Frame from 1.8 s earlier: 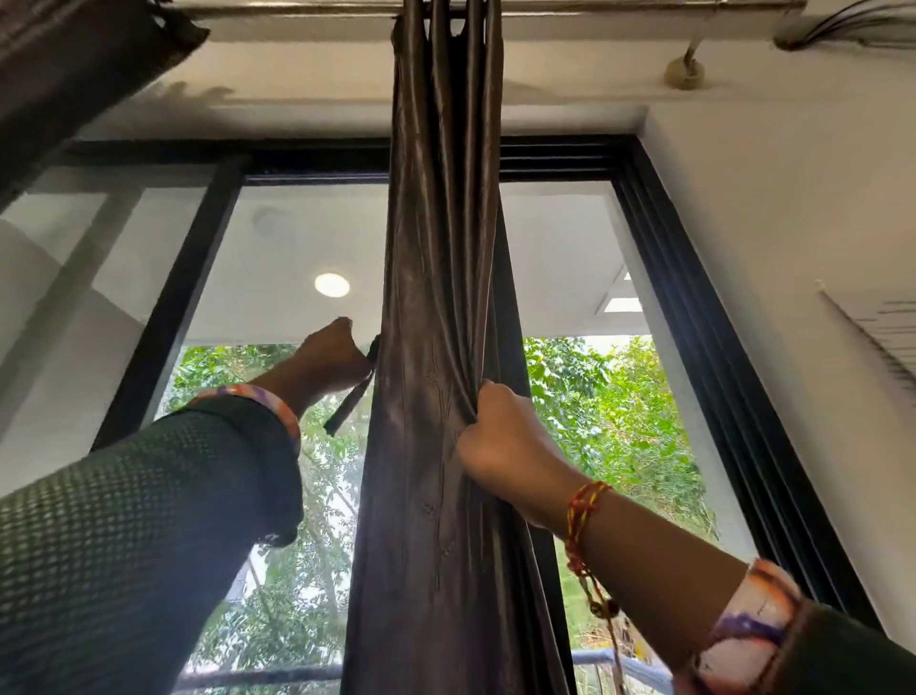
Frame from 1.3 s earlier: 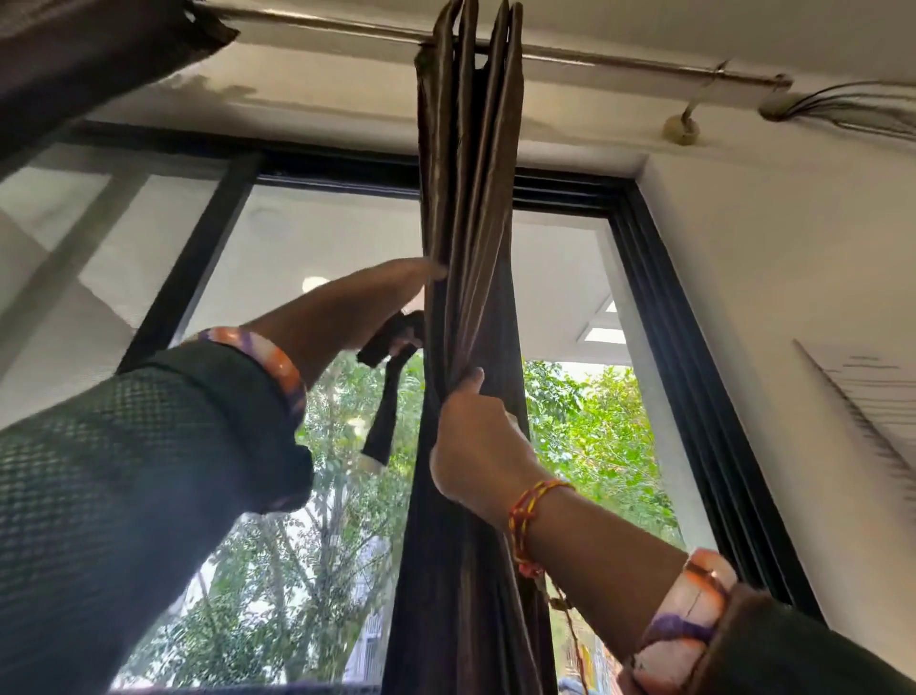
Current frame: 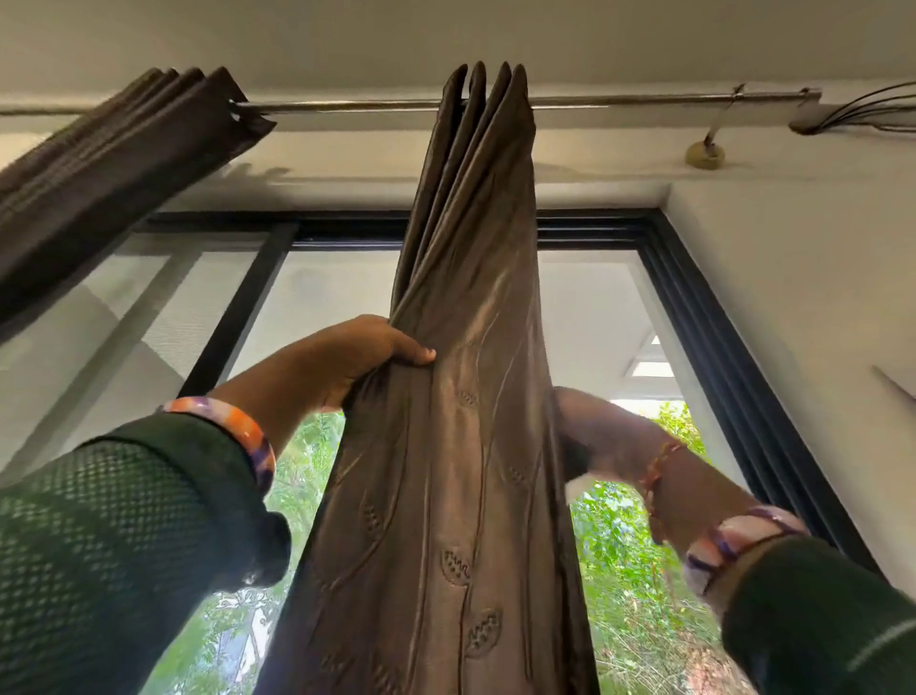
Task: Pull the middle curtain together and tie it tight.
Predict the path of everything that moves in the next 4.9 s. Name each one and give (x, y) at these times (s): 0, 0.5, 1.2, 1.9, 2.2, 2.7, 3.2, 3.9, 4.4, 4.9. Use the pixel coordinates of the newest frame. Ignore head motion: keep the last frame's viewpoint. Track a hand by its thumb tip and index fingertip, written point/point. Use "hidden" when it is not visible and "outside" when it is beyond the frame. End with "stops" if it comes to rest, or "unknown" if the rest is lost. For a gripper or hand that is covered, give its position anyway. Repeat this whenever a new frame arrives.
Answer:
brown pleated curtain: (461, 401) (492, 414) (484, 404) (453, 393) (464, 397) (460, 417) (466, 426) (469, 414) (468, 417) (474, 396)
brown fabric tie strap: hidden (500, 305) (458, 285) (446, 247) (468, 270) (458, 332) (448, 346) (456, 369) (460, 372) (441, 375)
left hand: (432, 367)/(430, 372) (457, 361)/(449, 346) (416, 356)/(462, 324) (445, 265)/(446, 270) (477, 305)/(458, 252) (447, 323)/(442, 337) (445, 336)/(458, 343) (409, 360)/(409, 356) (420, 338)/(407, 310) (389, 306)/(417, 305)
right hand: (493, 418)/(508, 433) (496, 309)/(508, 303) (471, 292)/(458, 287) (448, 283)/(432, 256) (453, 270)/(459, 289) (470, 320)/(479, 328) (450, 358)/(470, 377) (490, 383)/(492, 413) (460, 344)/(498, 347) (420, 346)/(513, 280)

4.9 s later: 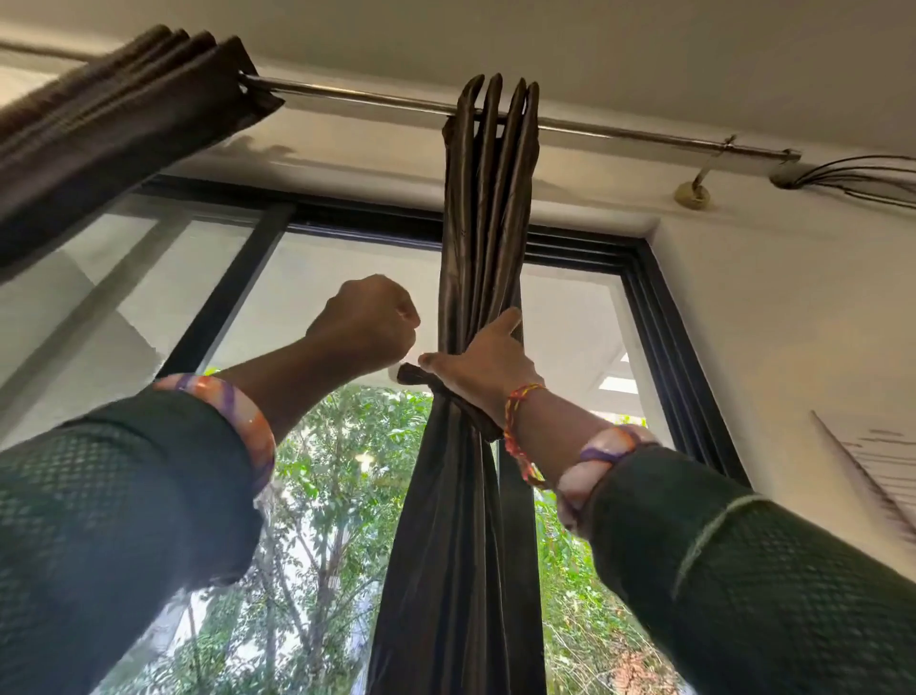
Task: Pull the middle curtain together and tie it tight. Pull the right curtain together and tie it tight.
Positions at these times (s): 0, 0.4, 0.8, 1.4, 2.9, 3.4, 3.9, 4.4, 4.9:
brown pleated curtain: (467, 408) (530, 401) (859, 391) outside outside stops
brown fabric tie strap: (437, 384) (500, 376) (808, 331) (908, 378) hidden hidden hidden hidden hidden
left hand: (397, 317)/(422, 317) (474, 339)/(474, 327) (764, 320)/(745, 297) outside/(902, 370) unknown
right hand: (422, 356)/(513, 303) (515, 379)/(555, 355) (839, 337)/(826, 325) outside/(893, 376) outside unknown

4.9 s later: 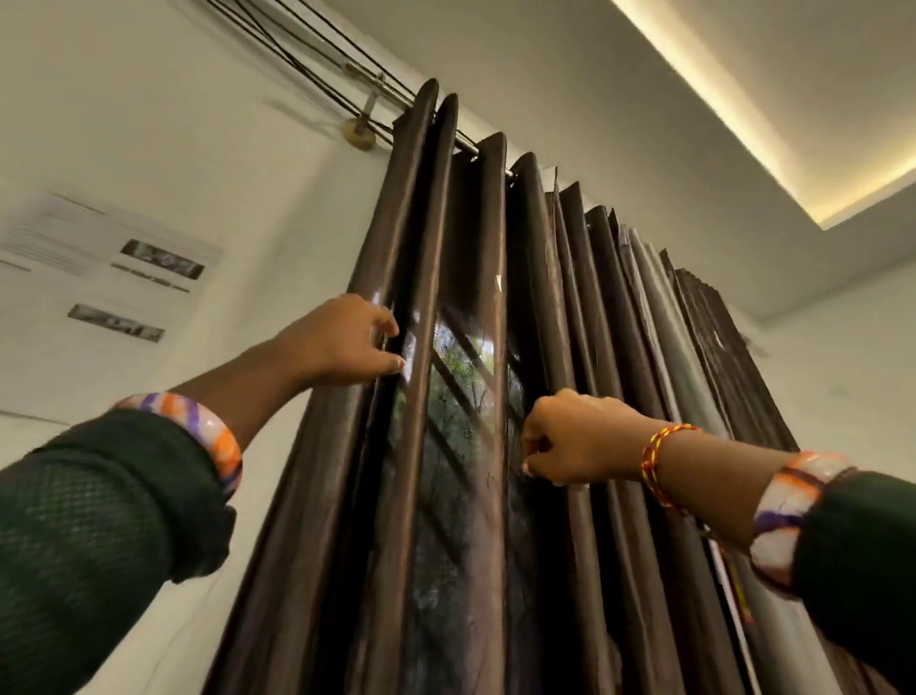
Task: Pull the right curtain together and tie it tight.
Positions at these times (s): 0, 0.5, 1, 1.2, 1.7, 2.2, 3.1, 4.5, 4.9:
brown pleated curtain: (437, 401) (466, 422) (439, 408) (404, 395) (267, 353) (233, 343) (408, 423) (313, 678) (296, 689)
left hand: (403, 362)/(400, 331) (463, 371)/(413, 294) (436, 357)/(388, 301) (383, 342)/(369, 327) (281, 281)/(256, 274) (281, 298)/(263, 295) (438, 429)/(427, 427) (319, 655)/(292, 692) outside
right hand: (526, 453)/(537, 460) (538, 442)/(555, 412) (507, 409)/(516, 396) (453, 380)/(451, 367) (324, 309)/(324, 295) (302, 295)/(299, 292) (436, 377)/(443, 376) outside/(300, 667) outside/(348, 685)

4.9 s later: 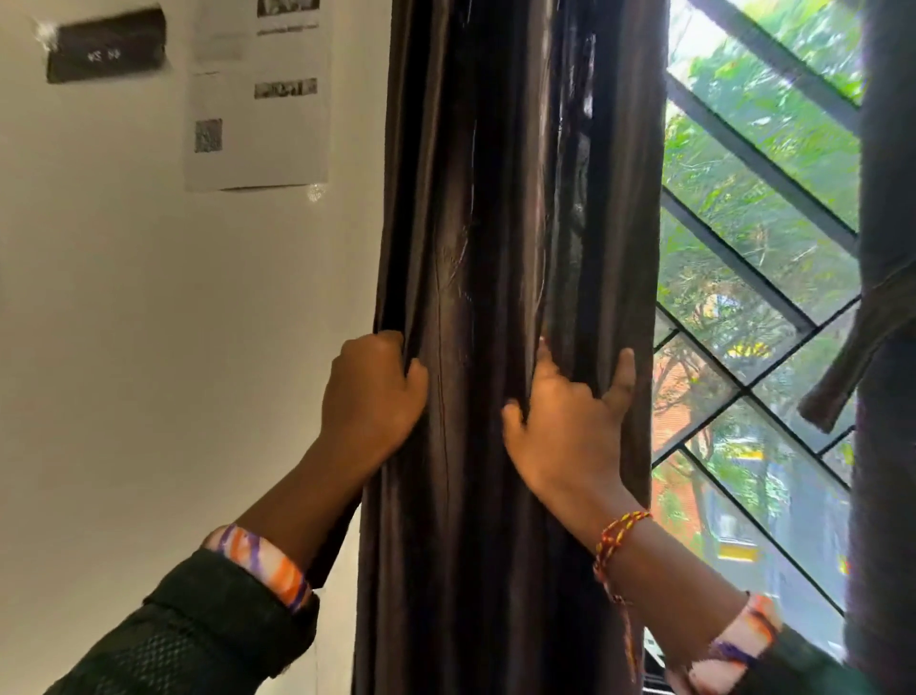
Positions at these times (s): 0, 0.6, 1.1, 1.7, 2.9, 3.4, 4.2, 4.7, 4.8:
brown pleated curtain: (508, 351) (541, 383) (528, 390) (461, 380) (513, 430) (516, 435) (452, 424) (444, 415) (462, 410)
brown fabric tie strap: (336, 537) (336, 537) (336, 537) (336, 537) (403, 558) (415, 511) (241, 581) (258, 562) (295, 557)
left hand: (412, 349)/(402, 377) (461, 343)/(447, 359) (466, 352)/(469, 371) (459, 365)/(434, 299) (459, 503)/(436, 499) (466, 472)/(463, 474) (409, 479)/(434, 492) (416, 453)/(423, 450) (429, 440)/(434, 434)
right hand: (511, 407)/(545, 343) (418, 508)/(451, 397) (579, 517)/(612, 370) (401, 590)/(436, 437) (531, 550)/(513, 509) (525, 590)/(568, 471) (426, 526)/(466, 538) (504, 466)/(498, 477) (529, 455)/(534, 465)

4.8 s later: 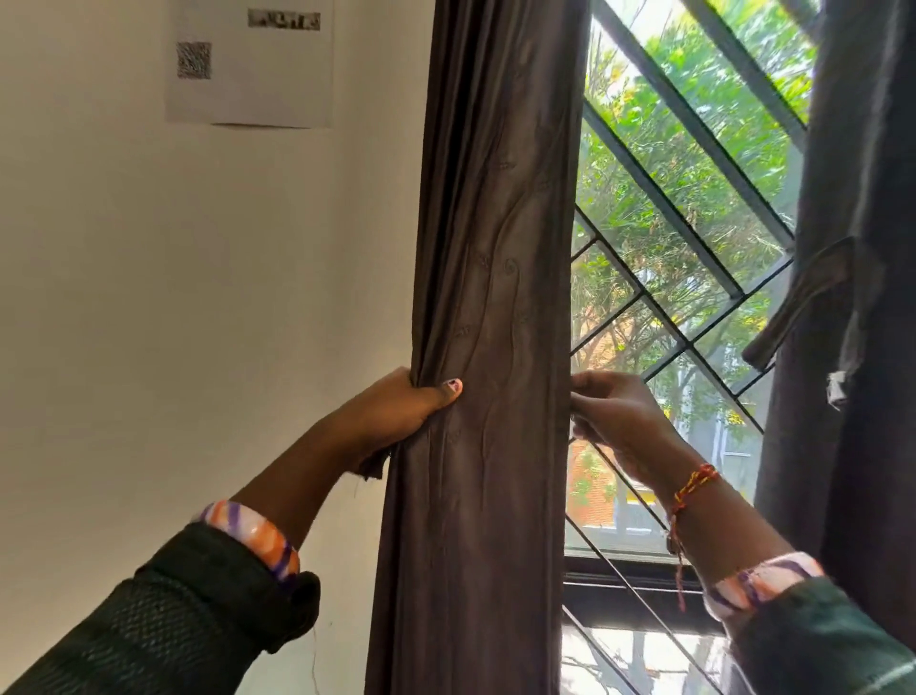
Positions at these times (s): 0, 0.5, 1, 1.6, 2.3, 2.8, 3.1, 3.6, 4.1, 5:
brown pleated curtain: (490, 351) (510, 342) (488, 340) (471, 346) (514, 345) (518, 344) (506, 351) (478, 363) (462, 362) (464, 365)
brown fabric tie strap: (374, 464) (502, 397) (481, 396) (455, 395) (539, 359) (557, 389) (530, 389) (514, 366) (485, 366) (465, 393)
left hand: (465, 374)/(461, 373) (488, 387)/(469, 390) (465, 427)/(464, 419) (434, 397)/(441, 390) (501, 402)/(511, 401) (546, 396)/(557, 386) (527, 389)/(537, 373) (498, 372)/(498, 352) (449, 385)/(447, 363) (434, 357)/(436, 370)
right hand: (543, 389)/(548, 396) (534, 407)/(511, 376) (479, 417)/(440, 384) (473, 394)/(455, 380) (541, 354)/(534, 352) (548, 352)/(554, 368) (532, 407)/(539, 395) (516, 352)/(509, 353) (484, 351)/(492, 350) (490, 408)/(496, 439)

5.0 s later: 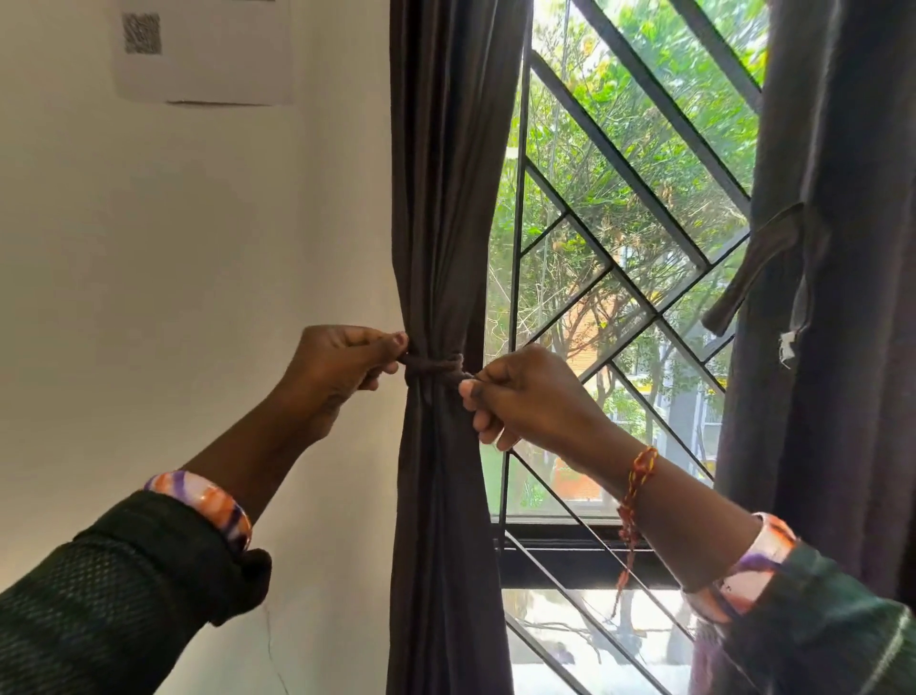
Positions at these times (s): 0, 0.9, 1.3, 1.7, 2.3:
brown pleated curtain: (439, 344) outside stops
brown pleated curtain: (827, 344) (827, 344) outside outside outside
left hand: (404, 334)/(406, 347) outside outside outside outside
right hand: (460, 381)/(467, 411) outside outside outside outside

